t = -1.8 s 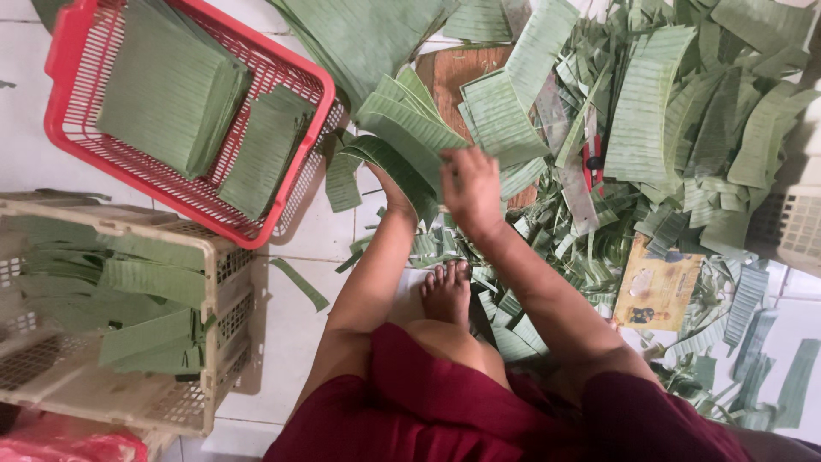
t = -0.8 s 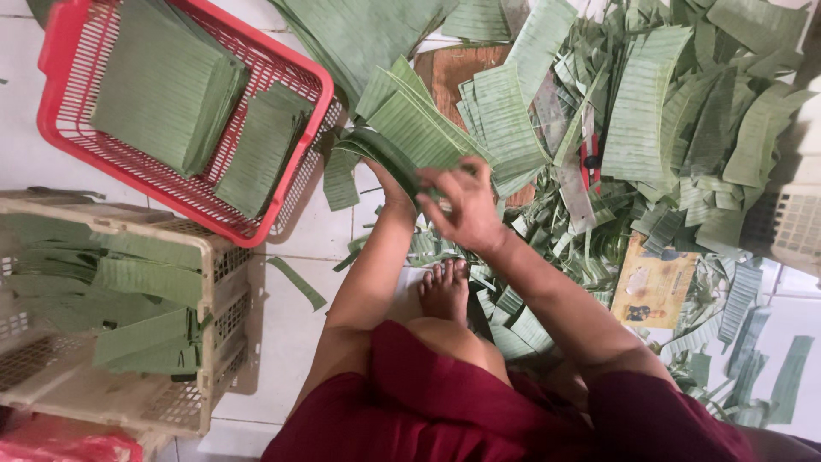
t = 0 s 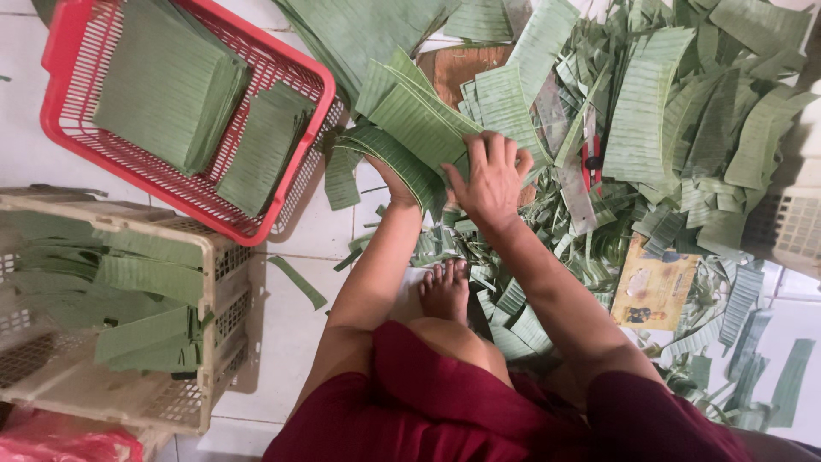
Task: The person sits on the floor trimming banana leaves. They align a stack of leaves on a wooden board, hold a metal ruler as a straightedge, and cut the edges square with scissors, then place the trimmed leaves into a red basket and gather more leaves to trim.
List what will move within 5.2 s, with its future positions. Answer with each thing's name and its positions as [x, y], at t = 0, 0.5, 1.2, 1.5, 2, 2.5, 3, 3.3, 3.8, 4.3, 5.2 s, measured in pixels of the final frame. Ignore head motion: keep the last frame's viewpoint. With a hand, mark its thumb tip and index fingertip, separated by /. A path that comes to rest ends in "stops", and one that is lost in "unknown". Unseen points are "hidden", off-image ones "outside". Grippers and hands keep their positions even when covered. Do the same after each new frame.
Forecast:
bunch of dark banana leaf strips: [398, 160] [397, 157] [396, 156] [394, 154] [395, 150] [404, 153] [403, 155] [393, 163] [391, 164] [391, 164] [415, 161]
left hand: [364, 137]/[396, 115] [362, 138]/[395, 113] [360, 135]/[393, 110] [356, 134]/[395, 103] [373, 139]/[407, 119] [377, 138]/[410, 118] [373, 144]/[404, 130] [362, 149]/[396, 128] [360, 149]/[397, 124] [361, 148]/[395, 129] [388, 132]/[438, 111]
right hand: [446, 169]/[467, 137] [447, 161]/[460, 131] [465, 142]/[462, 132] [515, 176]/[507, 172] [433, 177]/[438, 164] [453, 145]/[451, 117] [437, 156]/[439, 155] [492, 122]/[497, 111] [446, 154]/[454, 127] [469, 147]/[467, 127] [436, 190]/[443, 154]

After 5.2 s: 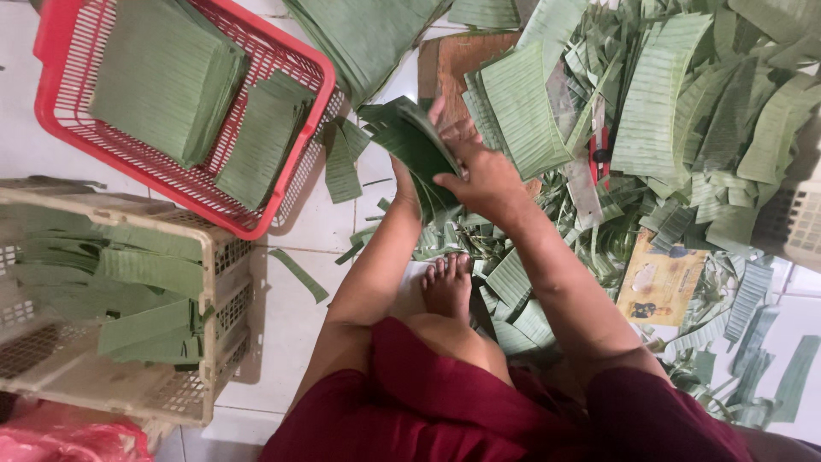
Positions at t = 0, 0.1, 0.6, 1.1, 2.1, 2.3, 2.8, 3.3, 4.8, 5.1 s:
bunch of dark banana leaf strips: [417, 151] [419, 151] [419, 153] [423, 153] [415, 159] [415, 160] [413, 159] [409, 159] [436, 123] [504, 119]
left hand: [390, 122]/[441, 100] [394, 117]/[448, 96] [386, 123]/[438, 111] [390, 127]/[445, 124] [376, 127]/[418, 114] [375, 130]/[418, 120] [375, 135]/[409, 122] [370, 131]/[411, 120] [420, 129]/[425, 124] [461, 132]/[461, 118]
right hand: [438, 182]/[446, 145] [436, 183]/[453, 141] [498, 134]/[500, 114] [436, 170]/[447, 154] [470, 140]/[481, 111] [472, 132]/[477, 128] [479, 128]/[477, 123] [475, 126]/[485, 110] [440, 163]/[463, 118] [513, 140]/[537, 91]

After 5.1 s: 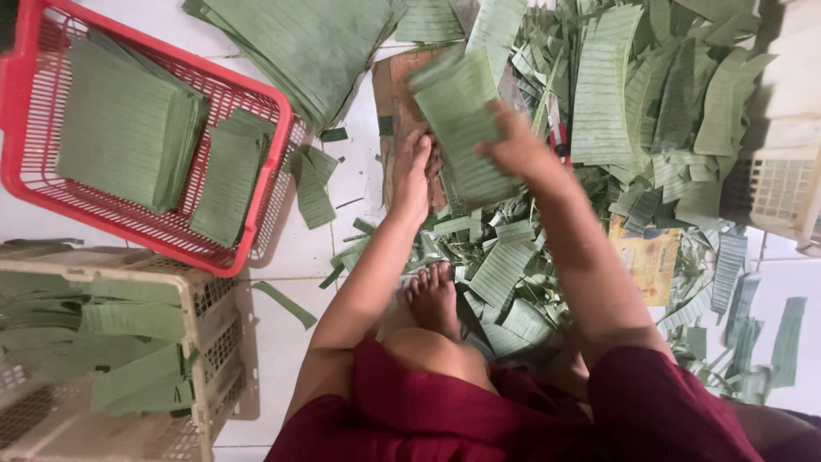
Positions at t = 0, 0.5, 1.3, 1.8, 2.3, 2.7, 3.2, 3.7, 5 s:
bunch of dark banana leaf strips: [462, 126] [616, 69] [619, 76] stops
stack of light green banana leaf pieces: [472, 116] [472, 116] [455, 124] [447, 118] [496, 31] [443, 128] [420, 151] [455, 146] [465, 179]
single pale banana leaf piece: [495, 33] [495, 33] [495, 33] [495, 33] [496, 57] [497, 79] [499, 114] [574, 125] [574, 125]
left hand: [423, 143]/[423, 130] [423, 137]/[425, 129] [414, 137]/[434, 129] [411, 140]/[416, 131] [475, 196]/[467, 160] [427, 118]/[430, 105] [407, 160]/[403, 136] [440, 153]/[434, 130] [408, 163]/[427, 143]
right hand: [475, 145]/[491, 95] [611, 94]/[659, 49] [455, 133]/[484, 101] [471, 119]/[475, 96] [502, 26]/outside [454, 118]/[453, 99] [523, 105]/[527, 80] [485, 140]/[501, 107] [533, 133]/[513, 119]

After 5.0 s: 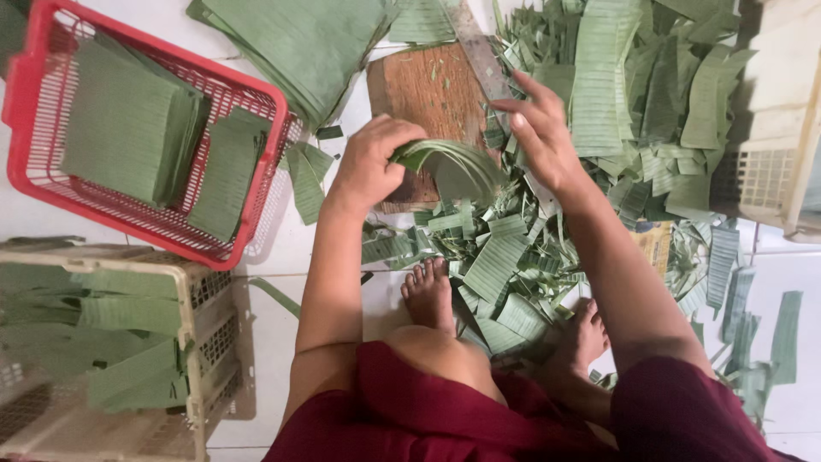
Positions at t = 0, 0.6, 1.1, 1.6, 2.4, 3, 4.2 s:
stack of light green banana leaf pieces: [449, 162] [436, 135] [440, 126] [416, 133] [341, 170] [327, 155] [327, 155]
thick stack of long banana leaf pieces: [602, 78] [602, 78] [602, 78] [602, 78] [602, 78] [602, 78] [553, 52]
single pale banana leaf piece: [554, 92] [554, 92] [554, 92] [554, 92] [557, 107] [611, 79] hidden
left hand: [398, 154]/[416, 133] [392, 157]/[405, 121] [408, 136]/[402, 116] [383, 138]/[378, 123] [315, 167]/[292, 147] [447, 123]/[421, 85] [517, 111]/[516, 96]
right hand: [518, 124]/[500, 113] [488, 229]/[474, 199] [471, 153]/[494, 107] [453, 155]/[466, 134] [552, 116]/[578, 79] [613, 68]/[639, 28] [558, 103]/[588, 76]

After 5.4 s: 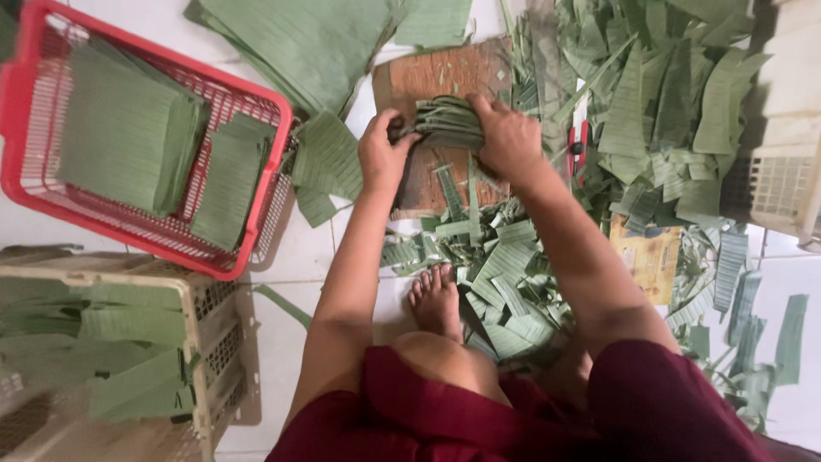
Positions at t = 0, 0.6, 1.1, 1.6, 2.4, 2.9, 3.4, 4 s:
metal ruler: [552, 96] [552, 96] [552, 96] [552, 96] [552, 96] [552, 96] [552, 96] [558, 120]
thick stack of long banana leaf pieces: [449, 124] [453, 125] [440, 131] [460, 128] [459, 121] [456, 134] [459, 139] [460, 140]
left hand: [417, 135]/[397, 112] [446, 163]/[400, 92] [436, 152]/[422, 94] [429, 139]/[424, 116] [416, 126]/[410, 107] [424, 110]/[413, 71] [452, 152]/[435, 113] [458, 169]/[432, 106]
right hand: [477, 149]/[471, 98] [473, 136]/[463, 95] [458, 144]/[438, 111] [497, 155]/[514, 96] [496, 150]/[507, 117] [463, 172]/[491, 156] [500, 171]/[511, 160] [554, 167]/[565, 164]

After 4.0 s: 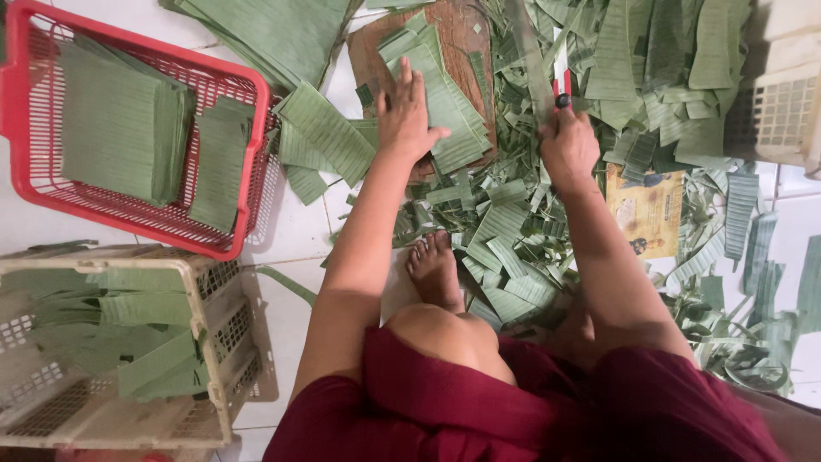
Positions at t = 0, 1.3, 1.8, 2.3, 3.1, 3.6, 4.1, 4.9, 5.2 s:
metal ruler: [534, 64] [429, 91] [435, 99] [434, 96] [432, 99] [437, 96] [442, 107] [432, 92] [431, 85]
red utility knife: [562, 94] [562, 94] [562, 96] [574, 80] [442, 69] [460, 109] [502, 191] [438, 62] [470, 131]
thick stack of long banana leaf pieces: [436, 98] [435, 98] [435, 97] [434, 96] [421, 89] [428, 94] [433, 96] [419, 86] [427, 90]
right hand: [546, 122]/[558, 119] [466, 159]/[475, 170] [551, 121]/[565, 110] [558, 100]/[578, 89] [437, 78]/[455, 70] [456, 126]/[472, 118] [502, 210]/[515, 202] [433, 75]/[450, 65] [471, 148]/[485, 135]

